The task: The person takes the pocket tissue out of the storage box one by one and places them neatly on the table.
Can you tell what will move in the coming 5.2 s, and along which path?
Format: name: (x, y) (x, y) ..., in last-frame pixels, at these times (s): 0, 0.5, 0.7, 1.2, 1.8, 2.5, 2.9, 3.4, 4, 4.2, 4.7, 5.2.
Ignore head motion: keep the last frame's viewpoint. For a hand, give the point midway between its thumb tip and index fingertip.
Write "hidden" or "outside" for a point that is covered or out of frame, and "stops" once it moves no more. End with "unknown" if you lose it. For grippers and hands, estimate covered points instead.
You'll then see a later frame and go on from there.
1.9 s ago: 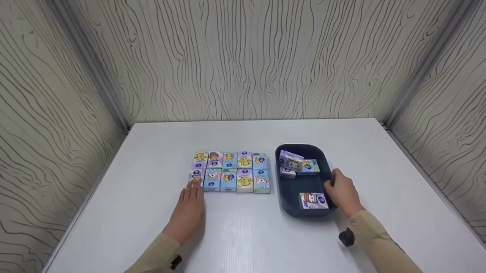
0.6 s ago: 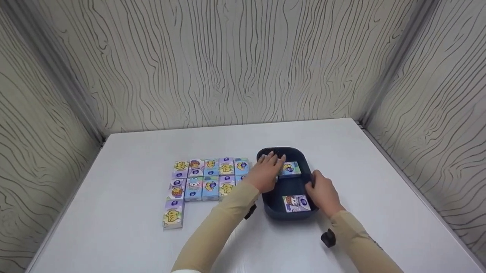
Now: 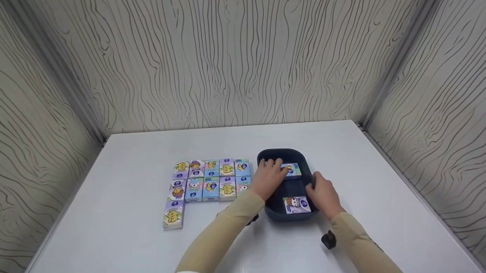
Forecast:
purple tissue pack with white cat: hidden (269, 165) (267, 166) (250, 179) (209, 212) (194, 213) stops
left hand: (285, 178) (281, 180) (279, 181) (255, 190) (221, 223) (208, 228) (208, 228) (255, 213) (296, 202) (299, 202) (299, 210) (299, 205)

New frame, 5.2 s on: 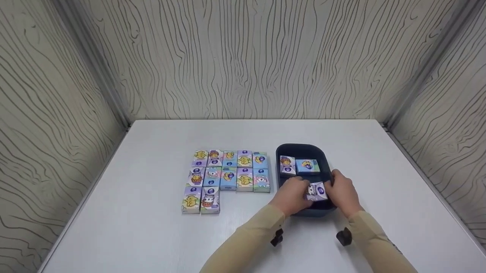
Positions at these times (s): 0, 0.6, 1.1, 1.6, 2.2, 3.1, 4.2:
purple tissue pack with white cat: (315, 192) (303, 176) (262, 189) (247, 207) (233, 201) (227, 198) (227, 199)
left hand: (316, 201) (305, 185) (270, 197) (257, 217) (246, 216) (251, 205) (299, 183)

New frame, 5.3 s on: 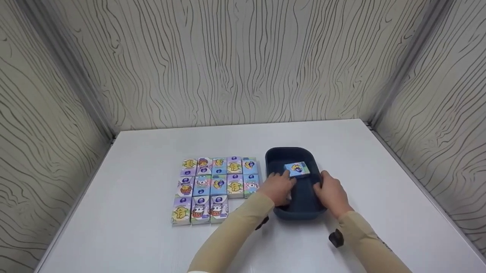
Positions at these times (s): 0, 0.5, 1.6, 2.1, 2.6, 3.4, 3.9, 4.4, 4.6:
purple tissue pack with yellow character in a hat: (286, 194) (290, 191) (252, 215) (243, 214) (236, 204) stops
left hand: (297, 197) (301, 195) (266, 218) (255, 225) (250, 221) (267, 211) (306, 187) stops

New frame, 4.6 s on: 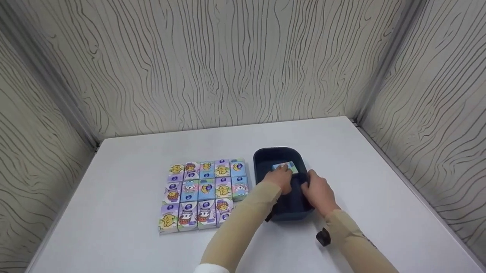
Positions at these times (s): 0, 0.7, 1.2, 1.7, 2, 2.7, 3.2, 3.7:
blue tissue pack with yellow cartoon: (285, 169) (278, 177) (283, 187) (289, 175) (275, 177) (249, 221) (247, 219) (243, 207)
left hand: (296, 184) (291, 187) (293, 190) (296, 180) (283, 179) (262, 231) (262, 234) (254, 224)

